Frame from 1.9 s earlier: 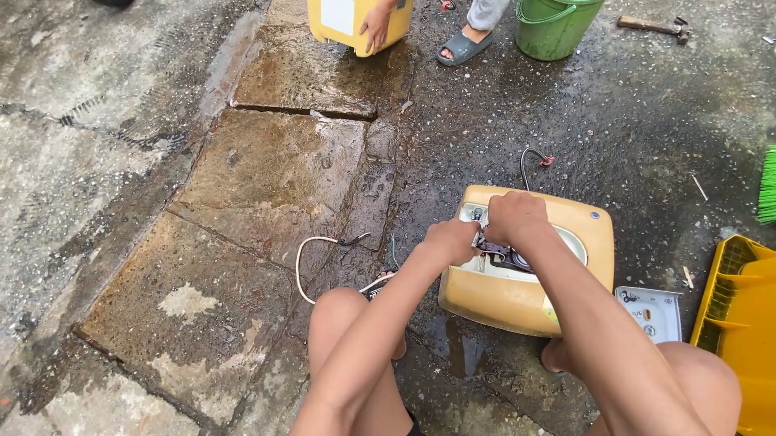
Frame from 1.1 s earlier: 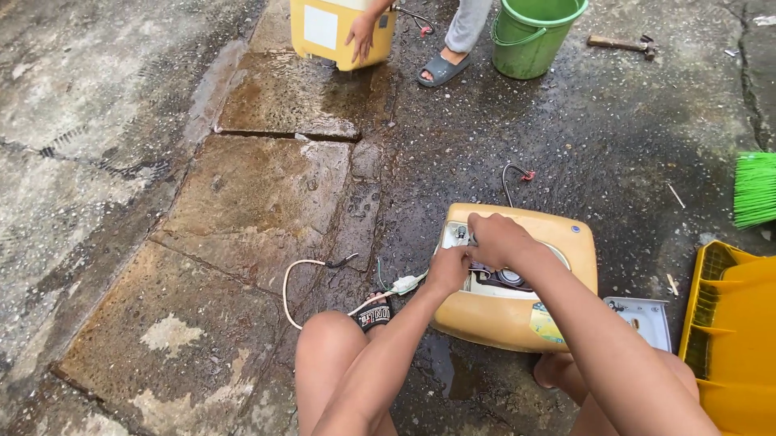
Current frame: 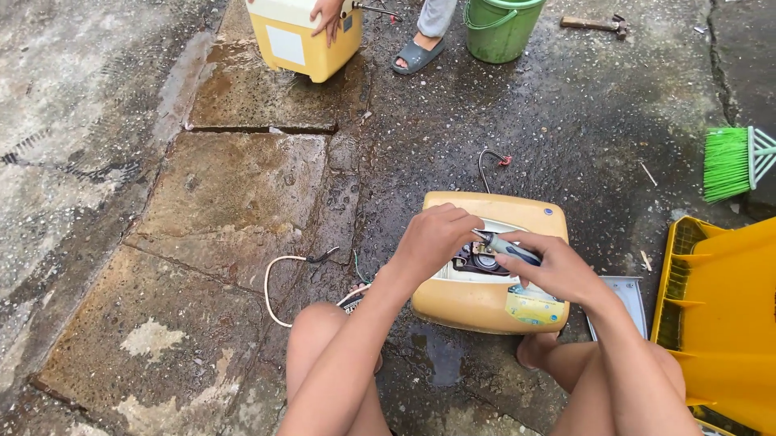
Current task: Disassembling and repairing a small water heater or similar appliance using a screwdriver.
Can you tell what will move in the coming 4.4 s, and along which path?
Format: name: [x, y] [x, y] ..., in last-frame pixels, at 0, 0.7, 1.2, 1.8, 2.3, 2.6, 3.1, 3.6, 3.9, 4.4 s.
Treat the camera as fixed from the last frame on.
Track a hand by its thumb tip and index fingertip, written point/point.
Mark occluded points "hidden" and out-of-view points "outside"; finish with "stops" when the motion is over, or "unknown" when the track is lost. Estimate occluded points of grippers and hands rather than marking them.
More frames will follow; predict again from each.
gray and black screwdriver: [495, 242] [604, 223] [626, 203] [651, 182] [653, 193] [664, 182] [640, 201] [582, 220] [532, 232] [503, 246]
left hand: [477, 233]/[477, 230] [414, 201]/[417, 176] [433, 257]/[435, 238] [445, 253]/[445, 226] [474, 248]/[496, 230] [485, 253]/[494, 234] [471, 258]/[494, 231] [466, 267]/[480, 241] [501, 226]/[496, 202] [489, 196]/[491, 195]
right hand: [505, 260]/[495, 241] [599, 236]/[595, 208] [620, 212]/[620, 190] [640, 190]/[645, 175] [642, 199]/[648, 184] [653, 188]/[658, 174] [634, 208]/[635, 189] [577, 225]/[577, 204] [528, 245]/[525, 221] [509, 271]/[498, 229]

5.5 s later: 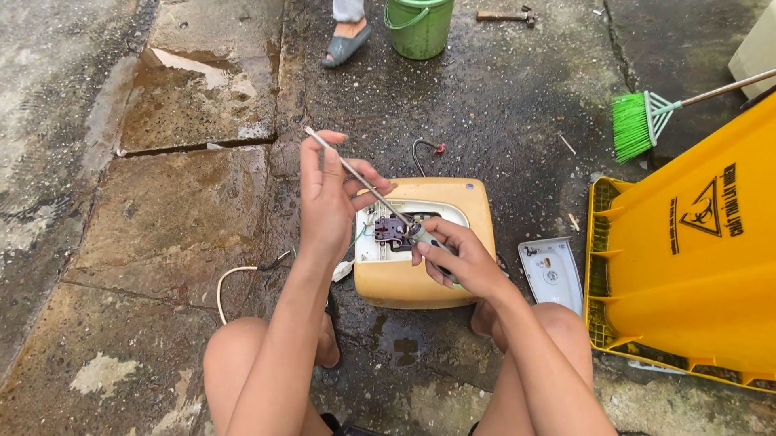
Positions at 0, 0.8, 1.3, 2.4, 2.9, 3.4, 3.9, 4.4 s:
gray and black screwdriver: [390, 210] [419, 213] [377, 203] [405, 241] [390, 244] stops
small dark screws: [531, 251] [531, 251] [531, 251] [531, 251] [530, 252] [532, 252] [542, 277] [551, 253]
left hand: [325, 150]/[340, 141] [415, 203]/[422, 202] [380, 199]/[388, 192] [407, 234]/[408, 239] [390, 243]/[396, 249] stops
right hand: [422, 246]/[410, 238] [435, 220]/[418, 220] [447, 209]/[432, 215] [555, 294]/[557, 296] [532, 260]/[536, 254] [530, 259]/[533, 260] [538, 286]/[540, 283] [540, 255]/[544, 252]

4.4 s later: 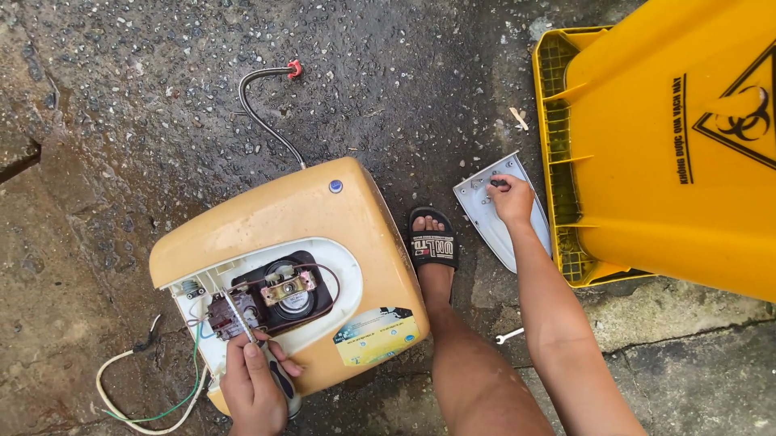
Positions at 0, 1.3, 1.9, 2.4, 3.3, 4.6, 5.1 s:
gray and black screwdriver: [256, 344] outside [174, 404] [158, 387] [157, 367] [164, 376] [205, 347]
small dark screws: [498, 184] outside [226, 367] [189, 373] [198, 376] [289, 296] [284, 276]
left hand: [249, 345]/[267, 339] outside [221, 395]/[209, 373] [197, 372]/[182, 364] [187, 352]/[190, 332] [190, 368]/[188, 350] [228, 350]/[222, 334]
right hand: [486, 185]/[490, 178] outside/[206, 426] [253, 311]/[248, 310] [212, 344]/[205, 344] [204, 361]/[216, 333] [303, 288]/[301, 280] [291, 271]/[298, 264]

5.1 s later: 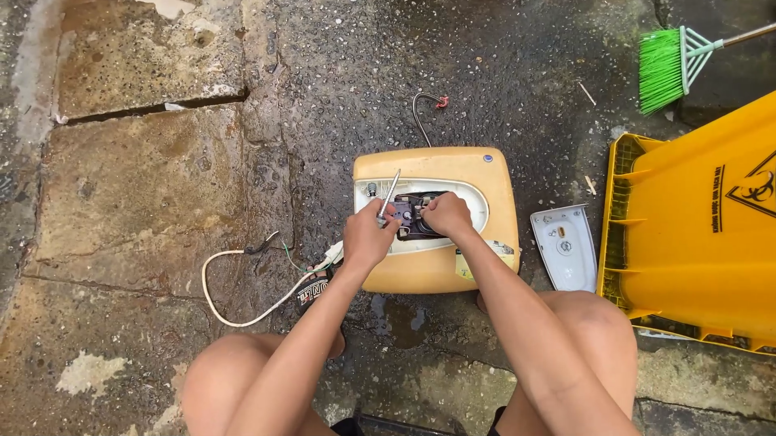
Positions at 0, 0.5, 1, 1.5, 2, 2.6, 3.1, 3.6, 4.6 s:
gray and black screwdriver: [381, 219] [383, 215] [403, 214] stops
left hand: [397, 225]/[393, 216] [398, 217]/[394, 211] [416, 221]/[413, 200] [415, 222]/[412, 205] stops

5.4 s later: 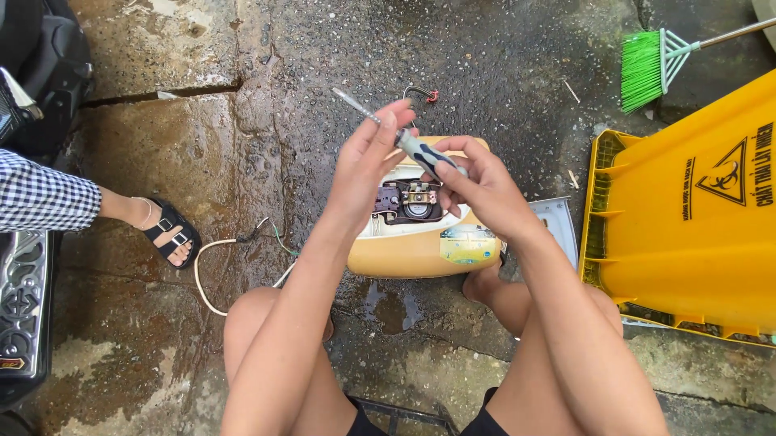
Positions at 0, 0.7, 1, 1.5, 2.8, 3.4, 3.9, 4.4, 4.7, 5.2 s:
gray and black screwdriver: [403, 138] [432, 157] [425, 155] [424, 160] [405, 174] [407, 172] [412, 171] stops
left hand: [391, 117]/[409, 104] [416, 187]/[414, 188] [413, 183]/[414, 180] [412, 186]/[409, 185] [397, 195]/[398, 202] [407, 201]/[406, 184] [424, 187]/[412, 151] [421, 185]/[414, 153] [423, 185]/[414, 145] [424, 191]/[417, 146]
right hand: [440, 166]/[432, 151] [429, 152]/[437, 129] [421, 154]/[429, 134] [418, 156]/[427, 136] [399, 180]/[419, 163] [396, 167]/[430, 172] [416, 171]/[430, 156] [404, 166]/[437, 162] [401, 164]/[434, 157] [418, 180]/[426, 161]

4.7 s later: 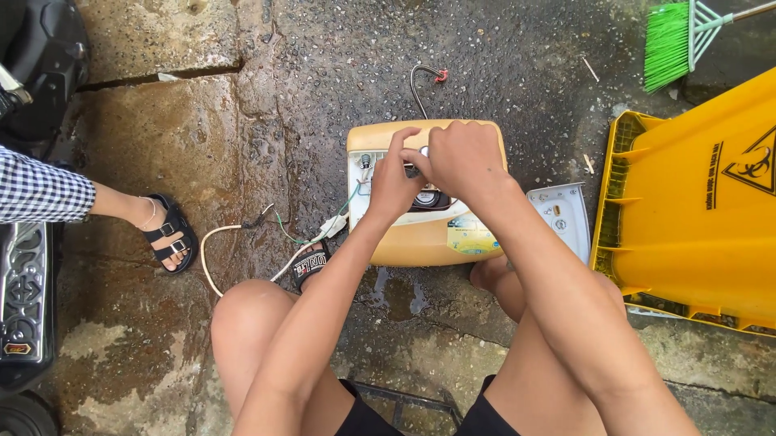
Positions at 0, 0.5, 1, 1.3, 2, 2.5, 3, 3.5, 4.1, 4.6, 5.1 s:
left hand: [428, 175]/[419, 132] [430, 181]/[423, 133] [426, 176]/[414, 137] [434, 184]/[423, 141] [423, 178]/[425, 137] [424, 175]/[417, 131] [429, 172]/[421, 137] [406, 176]/[399, 129] [394, 204]/[393, 176] stops
right hand: [405, 153]/[441, 145] [423, 170]/[432, 150] [407, 157]/[440, 155] [416, 154]/[441, 148] [422, 171]/[431, 151] [412, 151]/[438, 153] [416, 144]/[441, 154] [424, 158]/[446, 154] [428, 178]/[432, 169] [437, 168]/[429, 167] [419, 168]/[424, 157]

